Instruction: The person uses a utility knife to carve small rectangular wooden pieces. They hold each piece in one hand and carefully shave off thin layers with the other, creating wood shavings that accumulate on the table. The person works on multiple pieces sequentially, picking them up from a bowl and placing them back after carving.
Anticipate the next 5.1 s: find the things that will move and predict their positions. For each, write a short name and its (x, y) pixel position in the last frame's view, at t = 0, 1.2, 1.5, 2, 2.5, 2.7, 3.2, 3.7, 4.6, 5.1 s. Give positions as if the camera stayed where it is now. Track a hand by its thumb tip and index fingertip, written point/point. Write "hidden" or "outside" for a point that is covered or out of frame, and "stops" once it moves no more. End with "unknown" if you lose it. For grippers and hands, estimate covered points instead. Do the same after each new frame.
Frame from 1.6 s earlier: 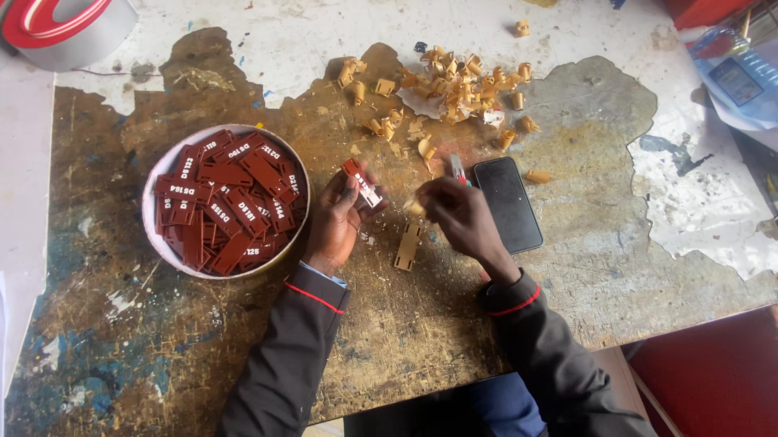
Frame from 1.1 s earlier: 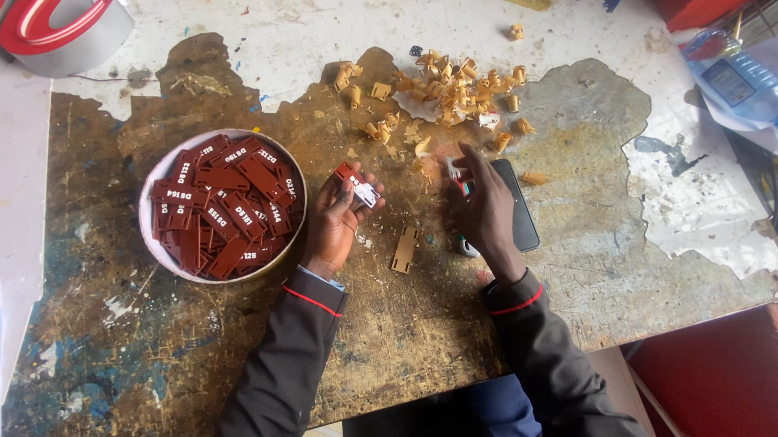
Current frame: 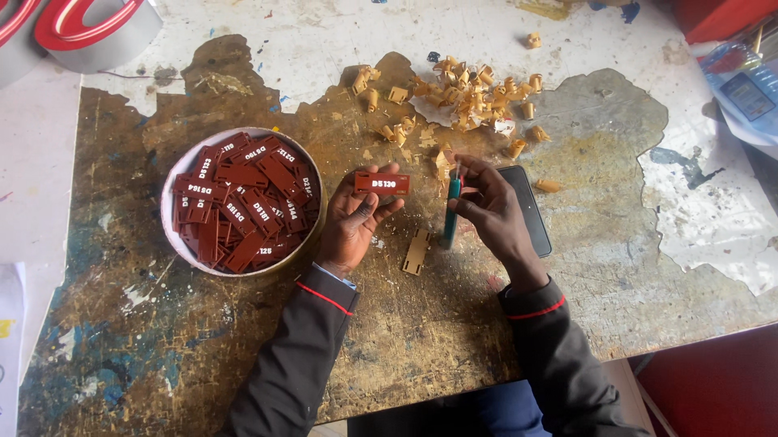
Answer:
dark red tag marked DS 130: (382, 183) (386, 198) (384, 198) (382, 201) (385, 199) (385, 196) (385, 194) (382, 197) (363, 182) (369, 185)
teal utility knife: (452, 206) (426, 223) (423, 225) (425, 226) (427, 222) (428, 218) (427, 218) (422, 222) (430, 221) (436, 210)
left hand: (374, 194)/(373, 167) (384, 197)/(395, 190) (385, 195)/(394, 190) (382, 196)/(392, 190) (385, 196)/(394, 183) (387, 197)/(393, 177) (386, 196)/(395, 182) (381, 193)/(391, 191) (381, 194)/(373, 165) (392, 205)/(381, 167)
right hand: (445, 207)/(456, 160) (409, 232)/(398, 191) (411, 233)/(396, 196) (409, 233)/(395, 197) (411, 232)/(399, 194) (412, 230)/(403, 189) (411, 229)/(402, 189) (411, 230)/(398, 194) (415, 233)/(401, 196) (419, 221)/(416, 186)

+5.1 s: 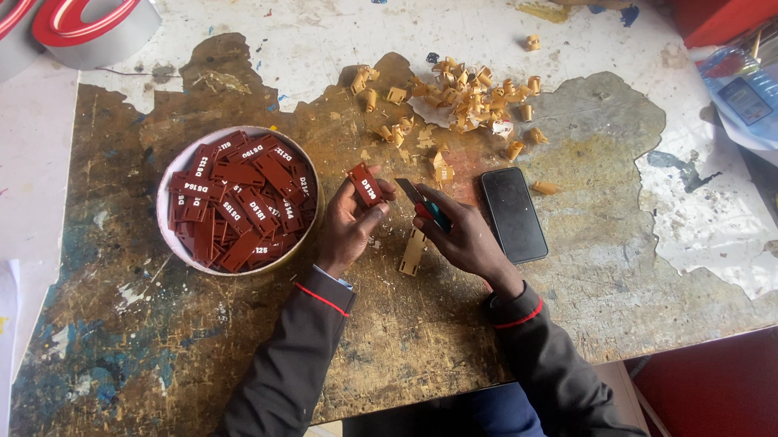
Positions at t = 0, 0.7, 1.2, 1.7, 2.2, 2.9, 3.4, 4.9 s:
dark red tag marked DS 130: (367, 187) (376, 189) (378, 188) (380, 190) (379, 191) (377, 189) (361, 182) (385, 190)
teal utility knife: (433, 212) (425, 222) (424, 221) (423, 221) (422, 226) (424, 225) (432, 219) (424, 223)
left hand: (390, 207)/(379, 169) (382, 201)/(383, 171) (381, 201)/(387, 176) (380, 199)/(389, 178) (379, 201)/(390, 183) (385, 206)/(390, 179) (376, 194)/(370, 170) (382, 204)/(388, 181)
right hand: (417, 223)/(413, 188) (410, 233)/(398, 197) (410, 232)/(396, 197) (410, 230)/(396, 196) (408, 234)/(395, 197) (409, 235)/(396, 199) (418, 231)/(404, 199) (412, 234)/(401, 203)

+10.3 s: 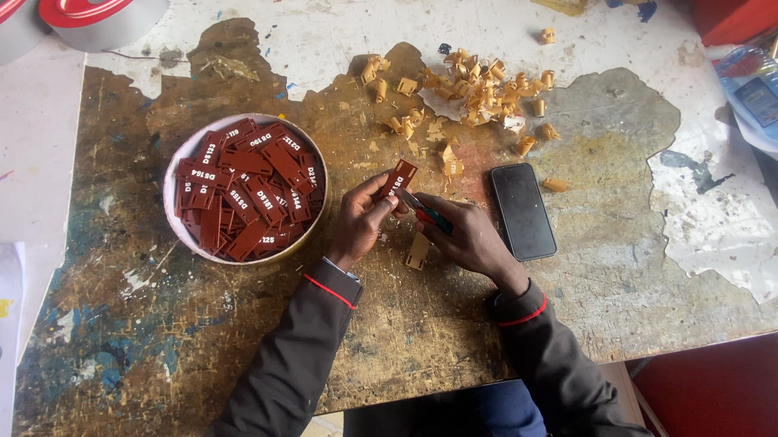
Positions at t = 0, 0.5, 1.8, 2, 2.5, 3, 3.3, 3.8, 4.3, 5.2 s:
teal utility knife: (434, 217) (433, 219) (433, 221) (432, 221) (433, 218) (434, 216) (434, 217) (432, 220) (433, 219) (450, 212)
right hand: (423, 229)/(413, 199) (420, 230)/(408, 199) (425, 229)/(410, 199) (422, 230)/(407, 200) (424, 229)/(411, 200) (423, 228)/(412, 198) (422, 227)/(412, 199) (423, 231)/(409, 200) (421, 231)/(409, 203) (444, 201)/(439, 183)

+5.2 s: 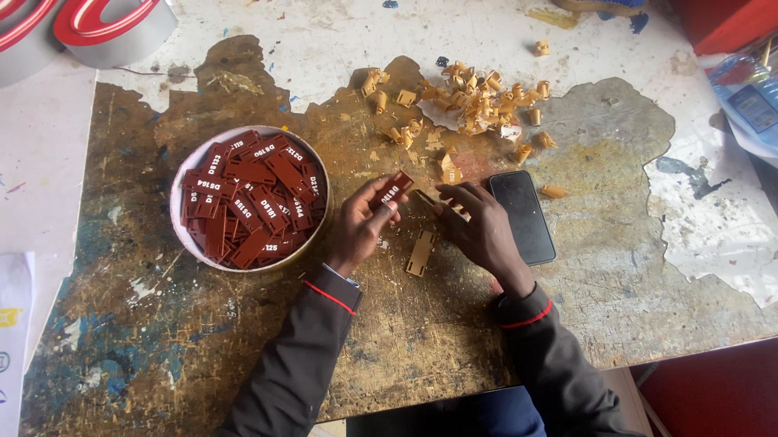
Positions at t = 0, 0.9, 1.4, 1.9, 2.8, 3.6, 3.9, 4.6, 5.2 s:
dark red tag marked DS 130: (391, 192) (434, 193) (406, 197) (405, 231) (419, 194) (426, 203) (411, 215) (340, 212) (238, 208)
teal utility knife: (447, 218) (453, 249) stops
left hand: (393, 207)/(396, 175) (397, 206)/(403, 191) (395, 200)/(400, 202) (405, 219)/(403, 227) (393, 199)/(390, 190) (400, 208)/(398, 194) (404, 207)/(400, 203) (387, 209)/(394, 208) (384, 187)/(391, 188)
right hand: (441, 208)/(436, 191) (459, 188)/(455, 190) (419, 223)/(421, 202) (415, 229)/(409, 211) (445, 196)/(432, 194) (474, 179)/(447, 193) (430, 208)/(427, 213) (361, 188)/(362, 155) (510, 433)/outside

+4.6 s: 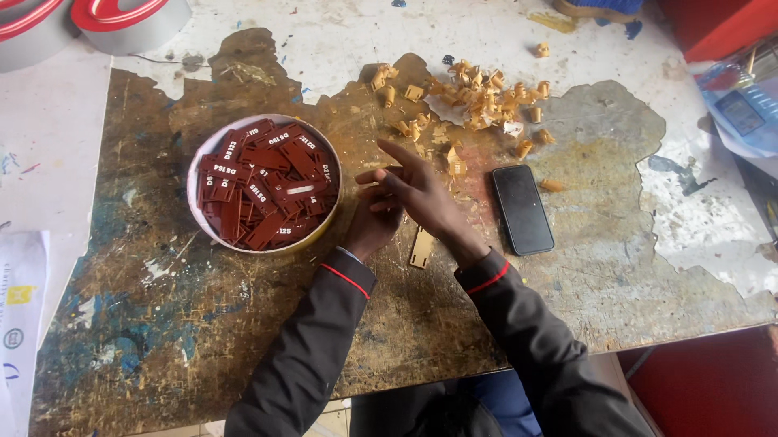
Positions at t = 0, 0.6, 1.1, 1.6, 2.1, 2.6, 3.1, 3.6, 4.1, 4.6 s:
dark red tag marked DS 130: (357, 195) (269, 184) stops
teal utility knife: (460, 235) (460, 235) (461, 223) (462, 211) (449, 237) (450, 244) stops
tan paper-covered tag: (422, 246) (422, 246) (426, 222) (416, 203) (410, 202) (416, 204) stops
left hand: (396, 199)/(403, 198) (396, 176)/(401, 177) (431, 244)/(430, 206) (422, 216)/(420, 191) (415, 193)/(422, 198) (417, 199)/(423, 208) stops
right hand: (377, 174)/(377, 144) (552, 324)/(527, 364) (438, 214)/(448, 182) (457, 192)/(443, 175) (431, 201)/(429, 205) (430, 205)/(429, 211) (429, 207)/(428, 212) (438, 202)/(436, 205) (432, 207)/(430, 212) (432, 209)/(429, 212)

